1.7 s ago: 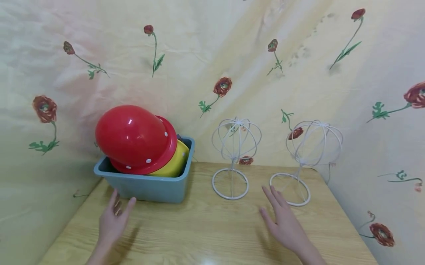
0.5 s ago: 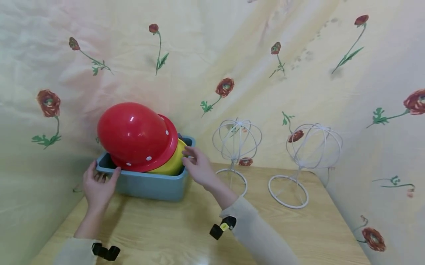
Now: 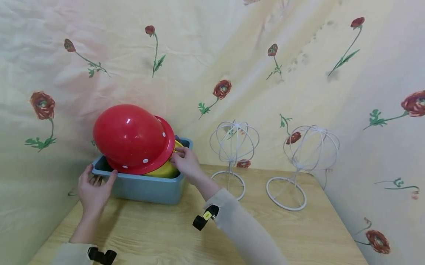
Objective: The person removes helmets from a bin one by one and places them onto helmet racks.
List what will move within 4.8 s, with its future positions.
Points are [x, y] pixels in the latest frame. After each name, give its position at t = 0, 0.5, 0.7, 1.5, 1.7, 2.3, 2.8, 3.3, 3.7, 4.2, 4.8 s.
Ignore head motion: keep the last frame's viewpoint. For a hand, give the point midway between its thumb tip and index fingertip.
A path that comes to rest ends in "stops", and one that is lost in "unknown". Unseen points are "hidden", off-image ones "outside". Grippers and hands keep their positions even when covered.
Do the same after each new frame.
red hard hat: [133, 139] [134, 139] [134, 139] [130, 135] [130, 129] [150, 83] [199, 70] [213, 70] [224, 73] [238, 83] [243, 94]
right hand: [179, 152] [173, 150] [171, 150] [163, 144] [165, 141] [189, 121] [219, 121] [230, 120] [240, 121] [252, 125] [257, 132]

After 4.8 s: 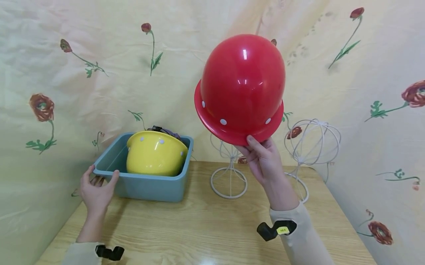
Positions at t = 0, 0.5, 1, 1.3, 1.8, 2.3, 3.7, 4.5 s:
red hard hat: [242, 89] [242, 98] [241, 106] [239, 111] [236, 120] [236, 123] [234, 130] [234, 131]
right hand: [256, 126] [256, 132] [256, 137] [254, 141] [252, 148] [251, 149] [248, 154] [248, 155]

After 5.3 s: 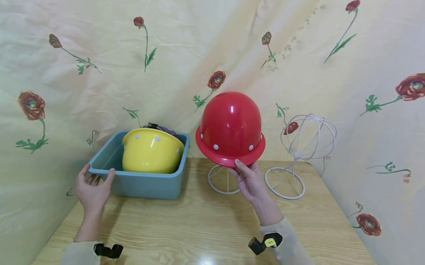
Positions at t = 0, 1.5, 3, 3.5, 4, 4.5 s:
right hand: [244, 153] [237, 156] [244, 155] [240, 160] [222, 172] [186, 175]

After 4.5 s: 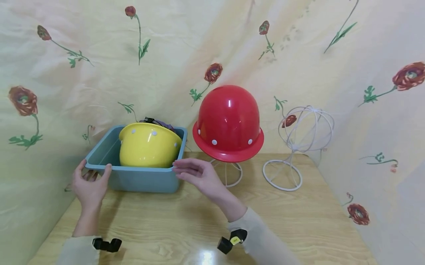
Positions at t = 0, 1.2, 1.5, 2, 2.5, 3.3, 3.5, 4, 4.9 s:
yellow hard hat: [149, 146] [149, 146] [149, 146] [149, 146] [149, 146] [149, 146] [149, 146] [149, 146] [132, 150]
right hand: [183, 170] [157, 147] [156, 139] [157, 130] [158, 131] [158, 129] [156, 127] [161, 130] [131, 130]

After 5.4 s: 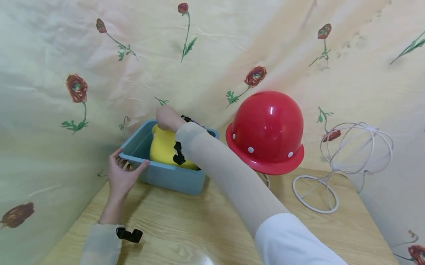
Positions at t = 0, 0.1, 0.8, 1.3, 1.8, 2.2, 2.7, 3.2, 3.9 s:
yellow hard hat: [168, 148] [169, 146] [171, 142] [172, 136] [173, 137] [174, 134] [175, 130] [176, 128] [179, 125]
right hand: [168, 121] [170, 119] [176, 115] [183, 109] [173, 109] [176, 105] [178, 97] [181, 98] [193, 98]

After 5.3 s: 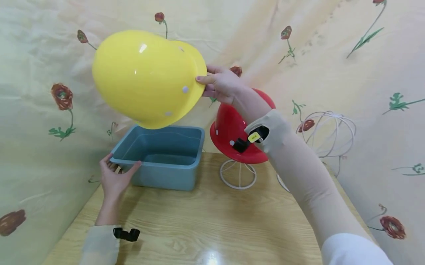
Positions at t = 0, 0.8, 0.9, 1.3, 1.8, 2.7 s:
yellow hard hat: [150, 78] [158, 43] [153, 45] [155, 51] [165, 54] [199, 40]
right hand: [200, 72] [205, 76] [202, 80] [196, 85] [203, 86] [230, 70]

